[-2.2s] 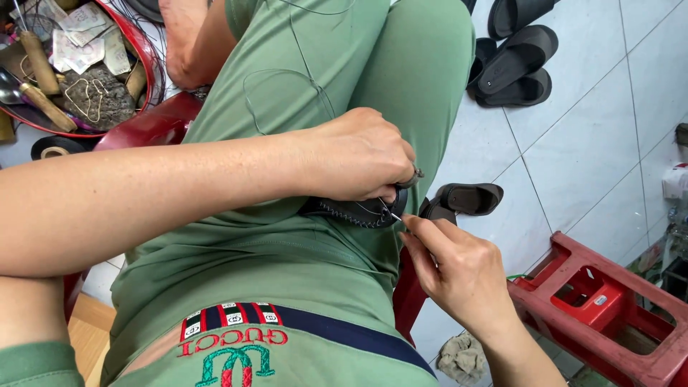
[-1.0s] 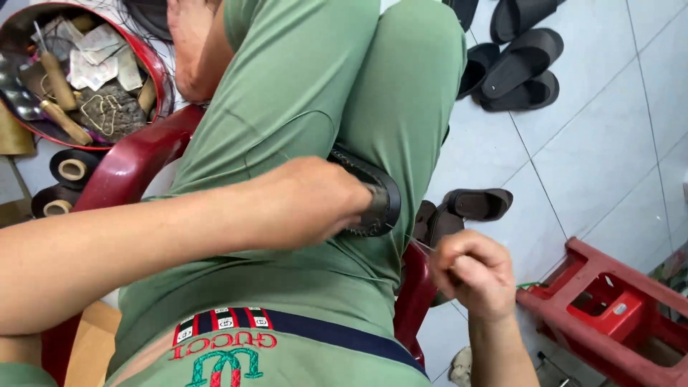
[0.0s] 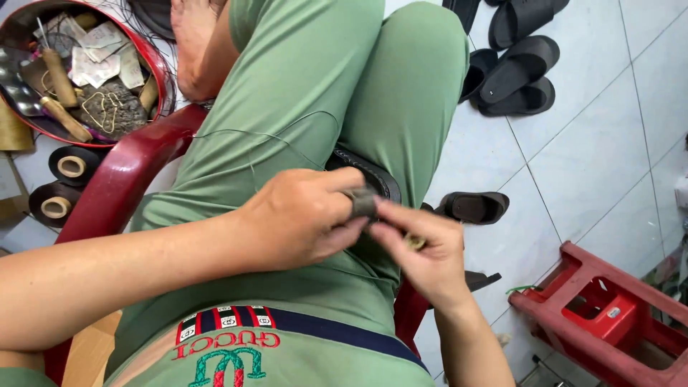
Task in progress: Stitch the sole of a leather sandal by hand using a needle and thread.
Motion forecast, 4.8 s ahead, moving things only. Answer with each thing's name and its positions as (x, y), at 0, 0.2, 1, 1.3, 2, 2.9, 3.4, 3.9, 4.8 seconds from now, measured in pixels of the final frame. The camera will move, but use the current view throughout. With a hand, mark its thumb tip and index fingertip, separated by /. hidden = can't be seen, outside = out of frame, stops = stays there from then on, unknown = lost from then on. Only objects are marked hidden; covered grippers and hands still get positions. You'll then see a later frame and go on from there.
black leather sandal with stitched edge: (363, 177) (363, 177) (363, 177) (359, 189) (350, 211) (360, 195) (361, 200) (353, 196) (353, 196)
stitching awl with brass collar: (415, 241) (502, 261) (439, 233) (497, 210) (401, 228) (411, 231) (414, 233) (457, 260) (421, 248)
long thin sewing thread: (296, 145) (415, 230) (391, 229) (292, 137) (298, 90) (290, 125) (276, 142) (348, 200) (393, 229)
left hand: (361, 216)/(328, 225) (353, 208)/(331, 210) (457, 81)/(447, 86) (472, 249)/(474, 113) (380, 207)/(361, 182) (344, 233)/(344, 226) (354, 210)/(349, 203) (327, 170)/(340, 162) (377, 225)/(369, 237)
right hand: (382, 228)/(384, 212) (514, 219)/(514, 230) (408, 232)/(401, 235) (470, 211)/(469, 196) (421, 258)/(404, 219) (401, 237)/(408, 215) (429, 254)/(404, 213) (431, 277)/(419, 229) (401, 268)/(403, 221)

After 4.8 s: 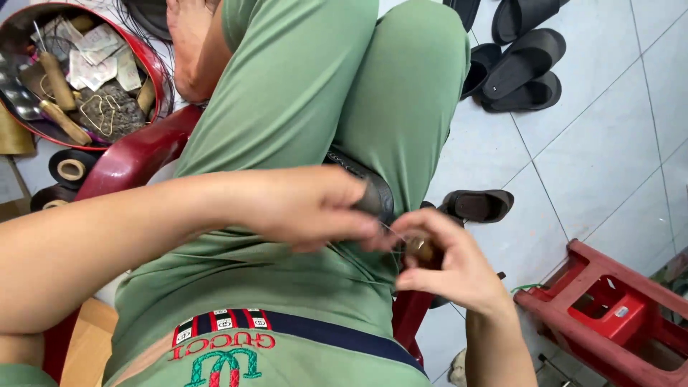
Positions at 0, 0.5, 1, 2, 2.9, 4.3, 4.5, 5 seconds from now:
black leather sandal with stitched edge: (361, 185) (361, 185) (361, 185) (377, 196) (357, 195) (348, 188) stops
stitching awl with brass collar: (418, 248) (436, 227) (412, 224) (405, 214) (400, 222) (496, 219) (421, 217) (433, 173)
long thin sewing thread: (389, 229) (384, 225) (331, 174) (303, 116) (290, 124) (392, 213) (378, 214) (394, 141)
left hand: (372, 225)/(364, 237) (434, 72)/(420, 77) (261, 3)/(266, 25) (374, 230)/(365, 188) (362, 218)/(349, 207) (325, 216)/(306, 215) (384, 165)/(392, 188) (399, 90)/(400, 114)
right hand: (397, 268)/(400, 221) (406, 233)/(400, 233) (423, 247)/(407, 207) (398, 223)/(409, 225) (406, 237)/(392, 202) (455, 215)/(463, 187) (391, 234)/(391, 223) (395, 169)/(400, 173)

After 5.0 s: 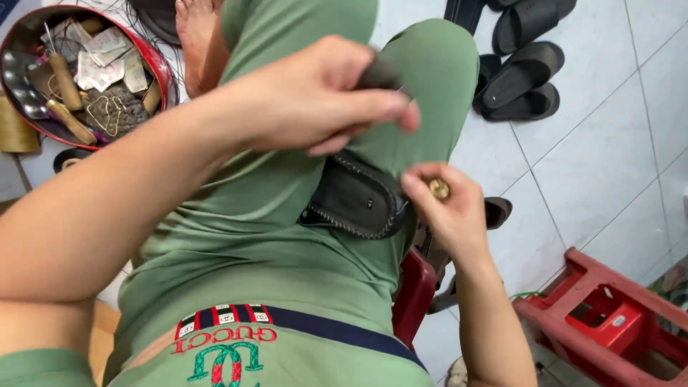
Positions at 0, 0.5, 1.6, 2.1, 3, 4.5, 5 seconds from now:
black leather sandal with stitched edge: (353, 198) (365, 162) (385, 171) (371, 163) (375, 173) (378, 154) (378, 154)
stitching awl with brass collar: (437, 189) (424, 231) (399, 252) (401, 250) (417, 260) (427, 257) (470, 237)
long thin sewing thread: (400, 161) (339, 190) (370, 217) (273, 161) (386, 244) (387, 246) (288, 87)
left hand: (407, 113)/(407, 134) (326, 163)/(343, 169) (363, 212)/(351, 182) (367, 242)/(362, 218) (362, 231)/(348, 225) (433, 173)/(448, 188) unknown
right hand: (400, 185)/(405, 189) (395, 217)/(404, 189) (407, 268)/(402, 239) (404, 262)/(402, 244) (425, 277)/(412, 242) (394, 260)/(392, 260) (432, 237)/(435, 238)

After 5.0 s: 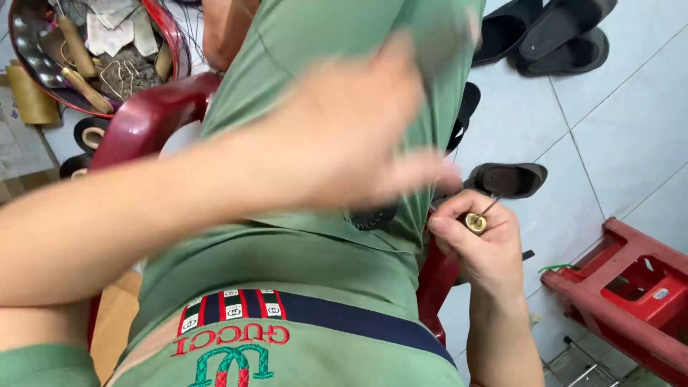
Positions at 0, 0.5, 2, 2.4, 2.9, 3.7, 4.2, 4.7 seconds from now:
stitching awl with brass collar: (476, 221) (394, 229) (437, 265) (417, 239) (421, 254) (424, 236) (474, 214) (390, 224)
long thin sewing thread: (279, 65) (283, 82) (281, 119) (291, 123) (355, 204) (377, 226) (350, 189) (274, 72)
right hand: (436, 221)/(439, 222) (407, 250)/(394, 218) (419, 259)/(413, 263) (388, 236)/(381, 226) (389, 250)/(381, 236) (391, 251)/(390, 243) (436, 220)/(436, 220) (409, 245)/(391, 212)

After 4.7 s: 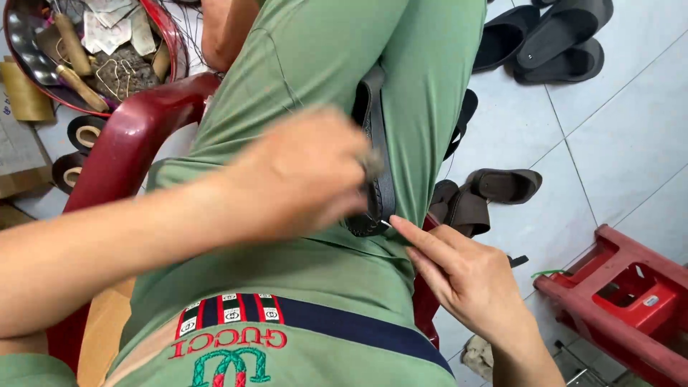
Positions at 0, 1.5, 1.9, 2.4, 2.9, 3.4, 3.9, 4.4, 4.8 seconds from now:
black leather sandal with stitched edge: (373, 145) (363, 143) (362, 144) (362, 144) (362, 144) (362, 144) (362, 144) (361, 137) (357, 139)
stitching awl with brass collar: (396, 230) (408, 237) (435, 273) (405, 241) (423, 240) (447, 226) (400, 225) (396, 221) (393, 217)
long thin sewing thread: (282, 75) (298, 106) (298, 104) (312, 109) (378, 229) (385, 224) (337, 171) (297, 126) (303, 121)
left hand: (361, 191)/(353, 163) (360, 213)/(358, 201) (336, 203)/(340, 209) (363, 212)/(335, 209) (345, 244)/(321, 241) (397, 85)/(348, 88) unknown
right hand: (415, 251)/(397, 219) (425, 250)/(401, 215) (433, 279)/(419, 263) (378, 233)/(380, 221) (394, 264)/(396, 231) (414, 226)/(411, 227) (413, 245)/(396, 211) (413, 242)/(396, 210) (392, 228)/(396, 222)

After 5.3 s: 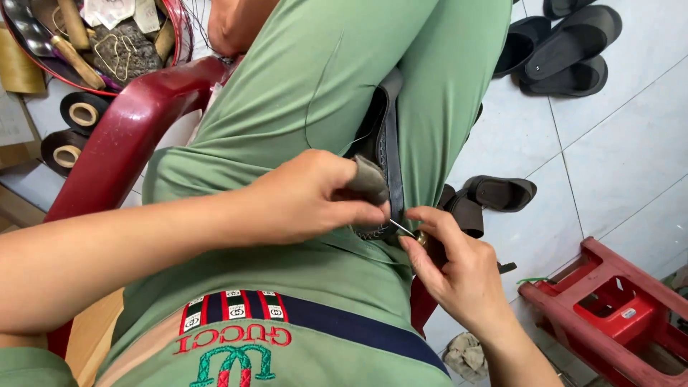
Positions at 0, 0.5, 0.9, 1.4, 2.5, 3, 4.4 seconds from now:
black leather sandal with stitched edge: (378, 142) (391, 141) (384, 157) (384, 157) (384, 157) (427, 109) (410, 100)
stitching awl with brass collar: (421, 239) (421, 254) (458, 256) (480, 257) (437, 196) (418, 213) (408, 223)
long thin sewing thread: (310, 118) (322, 116) (378, 215) (424, 228) (399, 152) (325, 145) (319, 139)
left hand: (382, 220)/(378, 220) (391, 214)/(384, 205) (358, 169)/(341, 178) (374, 203)/(346, 202) (433, 72)/(424, 93) (293, 121)/(293, 124) (371, 222)/(369, 192)
right hand: (407, 244)/(412, 217) (418, 256)/(411, 231) (422, 267)/(421, 230) (482, 222)/(481, 234) (394, 193)/(409, 169) (395, 192)/(429, 159) (413, 238)/(406, 215)

